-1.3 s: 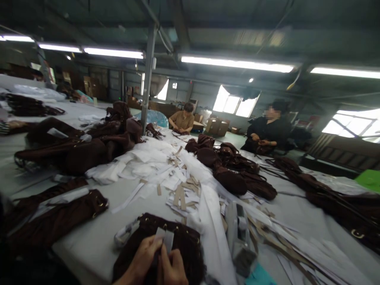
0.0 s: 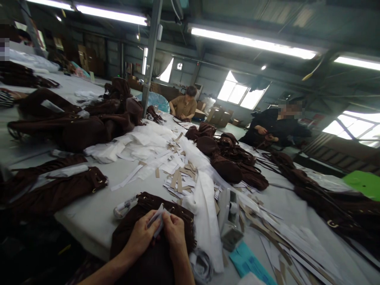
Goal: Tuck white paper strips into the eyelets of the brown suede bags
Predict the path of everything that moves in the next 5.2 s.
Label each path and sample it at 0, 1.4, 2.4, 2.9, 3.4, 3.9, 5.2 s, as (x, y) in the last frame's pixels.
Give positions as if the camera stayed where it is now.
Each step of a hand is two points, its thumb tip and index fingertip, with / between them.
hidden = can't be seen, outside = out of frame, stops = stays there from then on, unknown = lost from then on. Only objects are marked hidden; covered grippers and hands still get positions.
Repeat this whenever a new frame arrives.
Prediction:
left hand: (162, 217)/(163, 213) (164, 222)/(161, 232) (161, 227)/(161, 224) (161, 226)/(161, 224) (161, 227)/(160, 234) (161, 229)/(163, 231) (158, 224)/(163, 219)
right hand: (164, 211)/(160, 220) (168, 214)/(166, 228) (243, 222)/(238, 231) (243, 233)/(242, 235) (231, 242)/(229, 251) (163, 218)/(165, 233) (158, 219)/(158, 228)

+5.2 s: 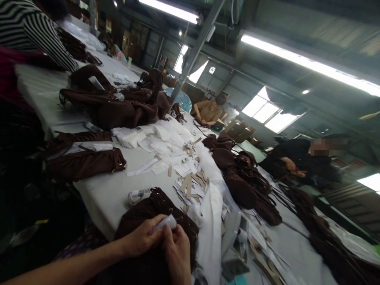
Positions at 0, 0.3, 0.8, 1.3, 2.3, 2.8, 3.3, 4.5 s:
left hand: (167, 229)/(171, 224) (166, 224)/(163, 231) (162, 233)/(159, 239) (162, 236)/(159, 239) (162, 236)/(158, 239) (163, 239)/(160, 238) (161, 234)/(160, 235) (156, 220)/(159, 220)
right hand: (168, 224)/(165, 232) (171, 222)/(168, 225) (206, 240)/(203, 236) (244, 254)/(240, 259) (236, 278)/outside (167, 231)/(163, 245) (162, 225)/(165, 247) (163, 227)/(157, 235)

